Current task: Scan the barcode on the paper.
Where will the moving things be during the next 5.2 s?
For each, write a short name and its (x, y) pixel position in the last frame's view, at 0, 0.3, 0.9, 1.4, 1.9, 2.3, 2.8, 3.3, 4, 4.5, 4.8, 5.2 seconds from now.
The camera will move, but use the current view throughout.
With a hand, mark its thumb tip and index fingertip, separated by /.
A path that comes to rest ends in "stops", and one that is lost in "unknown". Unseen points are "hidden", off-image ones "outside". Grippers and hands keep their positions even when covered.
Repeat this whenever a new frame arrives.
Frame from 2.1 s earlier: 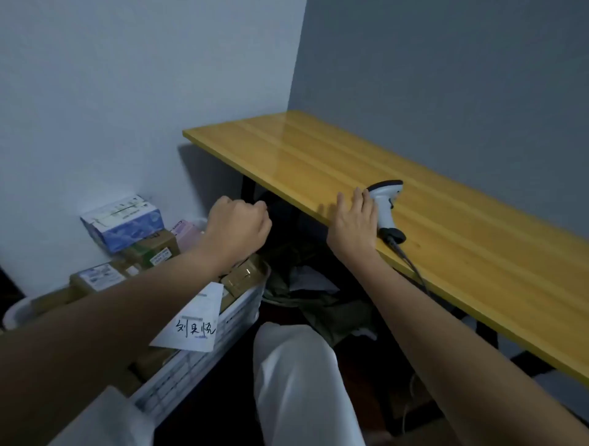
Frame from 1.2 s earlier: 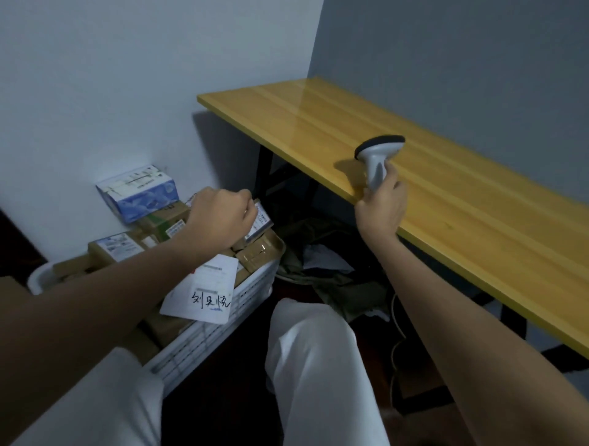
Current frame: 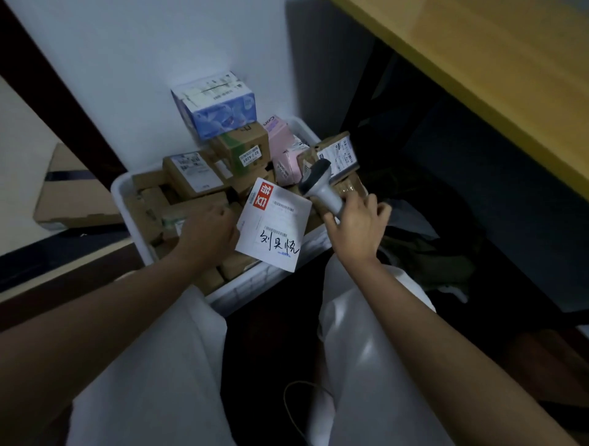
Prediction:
gray barcode scanner: (319, 184) (336, 174) (344, 168) (344, 164) (350, 179) (342, 182) (347, 181) (350, 180) stops
white paper with barcodes: (273, 224) (273, 224) (273, 224) (270, 216) (261, 176) (258, 170) (244, 161) stops
left hand: (233, 219)/(225, 229) (228, 225)/(224, 237) (250, 241)/(239, 235) (242, 231)/(238, 230) (229, 206)/(229, 202) (228, 203)/(227, 201) (219, 199)/(216, 197) stops
right hand: (331, 215)/(347, 210) (338, 203)/(355, 197) (344, 196)/(356, 193) (340, 187)/(344, 185) (336, 193)/(336, 202) (325, 195)/(331, 208) (327, 196)/(336, 208) (329, 196)/(340, 208) (331, 200)/(342, 210) (331, 199)/(340, 208) (332, 199)/(341, 209) (333, 198)/(345, 208)

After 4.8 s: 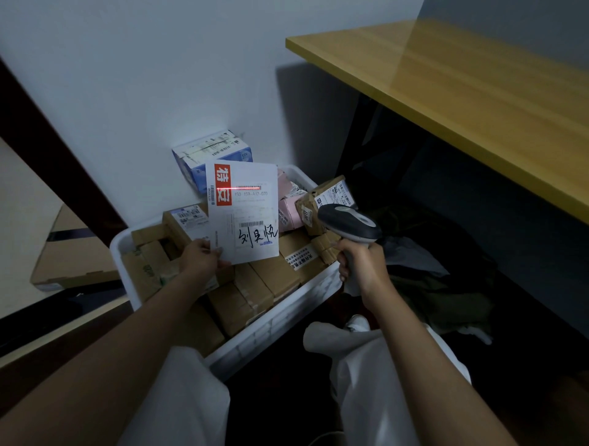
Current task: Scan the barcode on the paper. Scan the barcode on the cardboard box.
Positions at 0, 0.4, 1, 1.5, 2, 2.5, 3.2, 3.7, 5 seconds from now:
gray barcode scanner: (351, 226) (352, 226) (353, 225) (349, 225) (345, 225) (344, 225) (341, 226) (345, 227) (340, 232)
white paper with barcodes: (243, 211) (245, 213) (264, 267) (269, 269) (270, 276) stops
small cardboard box with green tape: (168, 270) (168, 270) (168, 270) (168, 270) (168, 270) (198, 272) (202, 255) (241, 255) (244, 230)
left hand: (219, 251)/(215, 248) (222, 251)/(216, 248) (234, 280)/(231, 279) (249, 283)/(246, 278) (228, 255)/(223, 255) (195, 300)/(175, 257) (217, 269)/(193, 233) (247, 268)/(231, 221) (248, 245)/(218, 208)

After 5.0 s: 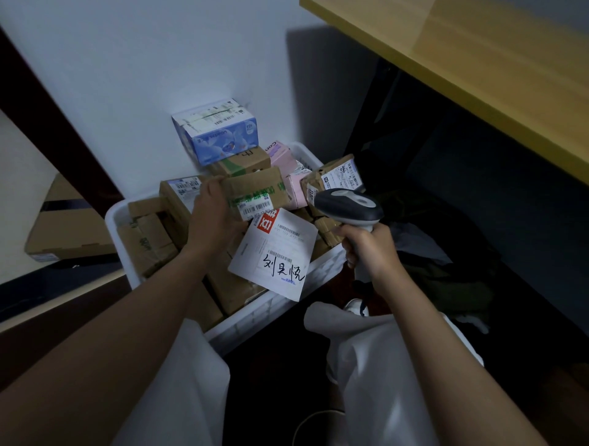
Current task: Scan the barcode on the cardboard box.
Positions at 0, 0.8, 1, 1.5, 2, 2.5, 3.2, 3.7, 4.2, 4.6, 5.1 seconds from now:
gray barcode scanner: (350, 211) (341, 219) (341, 219) (343, 219) (342, 218) (342, 218) (339, 217) (357, 218) (362, 219) stops
left hand: (251, 221)/(220, 181) (248, 218)/(216, 177) (247, 218)/(216, 178) (248, 216)/(215, 177) (249, 215)/(215, 176) (248, 217)/(217, 177) (256, 218)/(226, 175) (244, 217)/(214, 177) (239, 219)/(211, 177) stops
right hand: (336, 231)/(344, 241) (329, 242)/(333, 246) (330, 242)/(336, 247) (331, 243)/(336, 247) (330, 241)/(336, 247) (332, 241)/(341, 249) (330, 239)/(341, 249) (342, 242)/(352, 249) (349, 242)/(358, 250) stops

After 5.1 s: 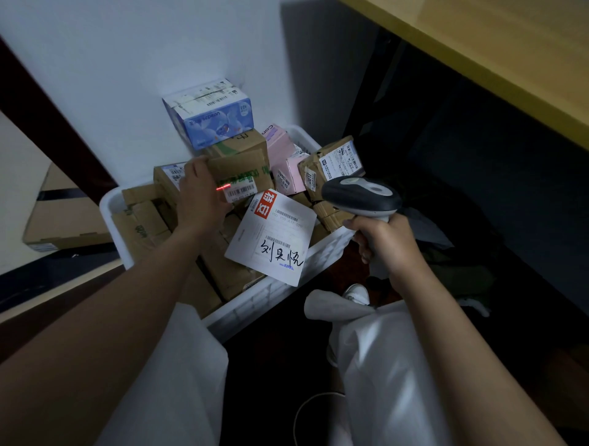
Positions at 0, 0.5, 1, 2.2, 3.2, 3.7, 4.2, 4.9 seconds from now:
gray barcode scanner: (363, 200) (361, 201) (361, 201) (363, 200) (347, 196) (329, 195) stops
small cardboard box with green tape: (239, 176) (237, 175) (238, 174) (244, 188) (256, 221) stops
cardboard box with white shipping label: (169, 179) (169, 179) (169, 179) (169, 179) (186, 184) (185, 185) (187, 183) (156, 165)
left hand: (234, 204)/(204, 161) (234, 203)/(203, 160) (235, 202)/(204, 160) (249, 211)/(211, 174) (208, 191)/(182, 189) (192, 197)/(182, 213) (199, 192)/(185, 211) (165, 171)/(170, 179)
right hand: (347, 223)/(357, 232) (345, 226)/(358, 235) (347, 226)/(355, 230) (348, 225)/(357, 232) (337, 221)/(347, 226) (322, 220)/(332, 226) stops

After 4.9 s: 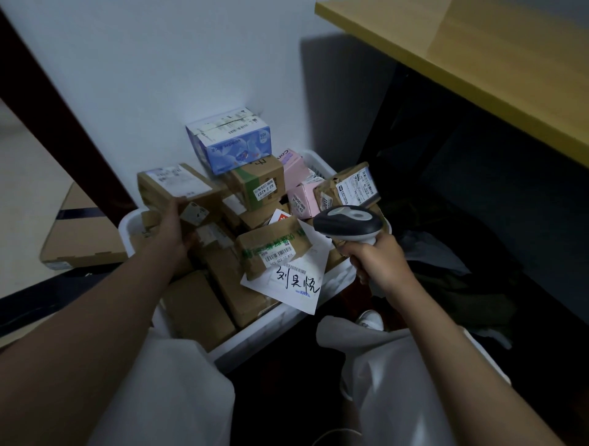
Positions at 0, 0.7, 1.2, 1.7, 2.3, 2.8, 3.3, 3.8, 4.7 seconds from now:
gray barcode scanner: (349, 225) (357, 223) (375, 215) (378, 217) (381, 213) (380, 213) (390, 210) stops
cardboard box with white shipping label: (179, 191) (219, 143) (256, 161) (250, 167) (266, 181) (266, 182) (265, 184) (263, 183) (260, 180)
left hand: (186, 196)/(191, 204) (234, 187)/(196, 180) (263, 200)/(245, 191) (260, 205)/(243, 196) (264, 222)/(253, 205) (263, 222)/(254, 203) (262, 221)/(242, 204) (261, 223)/(249, 206) (260, 220)/(246, 202)
right hand: (342, 249)/(351, 258) (347, 247)/(356, 253) (358, 238)/(364, 244) (359, 241)/(366, 248) (361, 236)/(367, 244) (361, 235)/(369, 245) (368, 231)/(376, 244) stops

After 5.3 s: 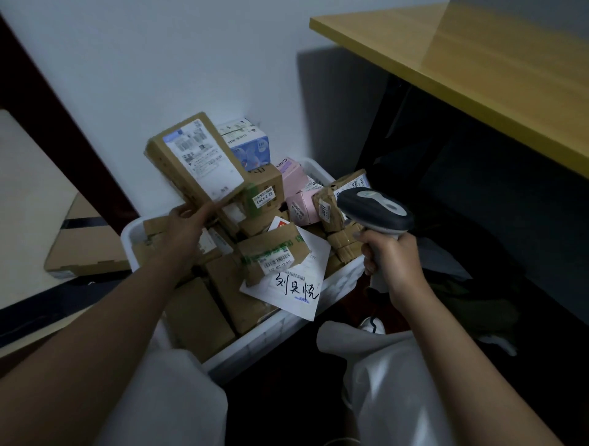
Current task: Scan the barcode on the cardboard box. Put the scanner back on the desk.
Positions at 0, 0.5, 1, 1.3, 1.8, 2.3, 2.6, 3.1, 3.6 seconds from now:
gray barcode scanner: (375, 213) (374, 213) (375, 213) (374, 216) (373, 236) (430, 205) outside outside outside
cardboard box with white shipping label: (198, 161) (172, 206) (213, 227) (209, 227) (172, 255) (172, 255) (172, 255) (172, 255) hidden
left hand: (215, 196)/(196, 201) (198, 212)/(200, 225) (211, 222)/(206, 244) (197, 222)/(194, 238) (222, 237)/(200, 226) (238, 191)/(245, 183) (258, 143)/(288, 132) outside (494, 31)/(568, 13)
right hand: (356, 235)/(366, 244) (356, 236)/(362, 243) (357, 236)/(366, 245) (356, 239)/(366, 246) (357, 256)/(362, 260) (430, 233)/(438, 233) outside outside outside

